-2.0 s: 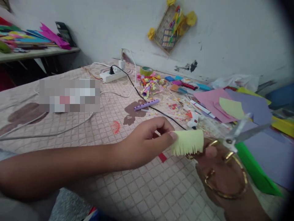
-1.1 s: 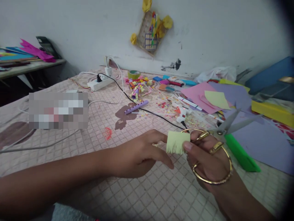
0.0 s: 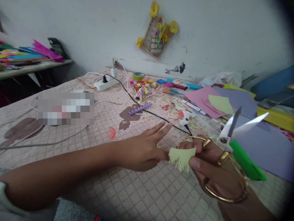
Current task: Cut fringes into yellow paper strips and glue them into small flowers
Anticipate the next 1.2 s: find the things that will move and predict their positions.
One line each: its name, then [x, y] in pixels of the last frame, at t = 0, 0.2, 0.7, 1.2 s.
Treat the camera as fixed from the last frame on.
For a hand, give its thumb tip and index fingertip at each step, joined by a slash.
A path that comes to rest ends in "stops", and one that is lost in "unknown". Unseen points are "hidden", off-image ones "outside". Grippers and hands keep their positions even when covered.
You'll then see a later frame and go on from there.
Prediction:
fringed pale yellow paper strip: [182, 158] [186, 164] [176, 153] [176, 149]
gold-handled scissors: [222, 148] [223, 147] [215, 146] [215, 147]
left hand: [155, 158]/[173, 163] [154, 157]/[178, 164] [157, 164]/[190, 171] [167, 158]/[187, 142]
right hand: [192, 158]/[199, 153] [192, 160]/[198, 156] [183, 151]/[191, 149] [183, 149]/[191, 147]

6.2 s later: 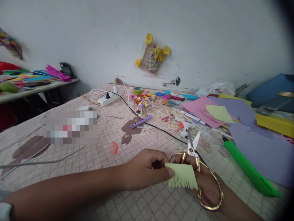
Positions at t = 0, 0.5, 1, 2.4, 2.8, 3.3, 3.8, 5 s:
fringed pale yellow paper strip: [182, 175] [173, 178] [175, 173] [179, 171] [173, 171] [176, 174] [175, 174] [175, 177]
left hand: [176, 173]/[165, 177] [173, 175]/[163, 179] [171, 171]/[163, 177] [177, 171]/[163, 181] [178, 175]/[162, 177] [174, 177]/[170, 179] [173, 167]/[165, 178] [173, 171]/[166, 180]

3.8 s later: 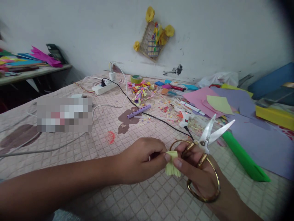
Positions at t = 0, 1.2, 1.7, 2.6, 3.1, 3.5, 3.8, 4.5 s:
fringed pale yellow paper strip: [172, 163] [172, 166] [171, 165] [171, 165] [171, 167] [171, 169] stops
gold-handled scissors: [202, 150] [203, 151] [201, 152] [200, 152] [200, 151] [202, 153] [206, 156] [209, 163]
left hand: [170, 156]/[162, 166] [171, 160]/[163, 168] [173, 159]/[162, 166] [170, 160]/[166, 158] [169, 165]/[174, 162] [168, 168]/[175, 164] [172, 166]/[170, 164] [172, 163]/[168, 166]

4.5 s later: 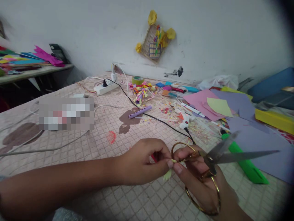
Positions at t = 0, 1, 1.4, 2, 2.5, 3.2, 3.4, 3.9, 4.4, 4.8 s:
fringed pale yellow paper strip: [170, 170] [170, 166] [170, 164] [171, 167] [171, 167] [170, 165] [169, 165] [168, 162] [174, 164] [175, 166]
gold-handled scissors: [209, 163] [208, 166] [189, 157] [194, 163] [205, 167] [208, 170] [205, 176] [207, 176] [213, 172] [203, 170]
left hand: [172, 163]/[169, 166] [170, 166]/[167, 173] [170, 170]/[166, 174] [165, 174]/[165, 176] [167, 173]/[165, 176] [168, 170]/[166, 178] [170, 171]/[164, 174] [166, 167]/[166, 170] [169, 165]/[169, 171] [170, 167]/[172, 173]
right hand: [174, 163]/[177, 157] [174, 164]/[181, 163] [174, 158]/[174, 164] [175, 164]/[174, 171] [175, 165]/[179, 162] [176, 159]/[183, 165] [176, 159]/[183, 167] [175, 159]/[184, 165] [177, 167]/[182, 162] [174, 166]/[177, 171]

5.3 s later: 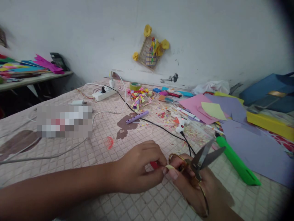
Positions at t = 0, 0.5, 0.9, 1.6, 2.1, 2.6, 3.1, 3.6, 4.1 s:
fringed pale yellow paper strip: [170, 168] [170, 171] [171, 178] [171, 179] [172, 179] [168, 160] [168, 163] [167, 162] [166, 161]
gold-handled scissors: [194, 169] [193, 154] [186, 152] [187, 151] [189, 152] [209, 156] [196, 163] stops
left hand: [166, 170]/[166, 173] [165, 174]/[165, 177] [166, 183]/[167, 186] [167, 186]/[169, 187] [167, 181]/[167, 185] [165, 165]/[163, 168] [164, 170]/[166, 165] [166, 169]/[167, 162] [165, 170]/[169, 162]
right hand: [169, 170]/[171, 173] [199, 160]/[170, 162] [193, 154]/[171, 167] [185, 157]/[173, 170] [198, 163]/[170, 164] [183, 166]/[183, 160] [166, 172]/[173, 162] [169, 167]/[176, 164] [169, 166]/[173, 162]

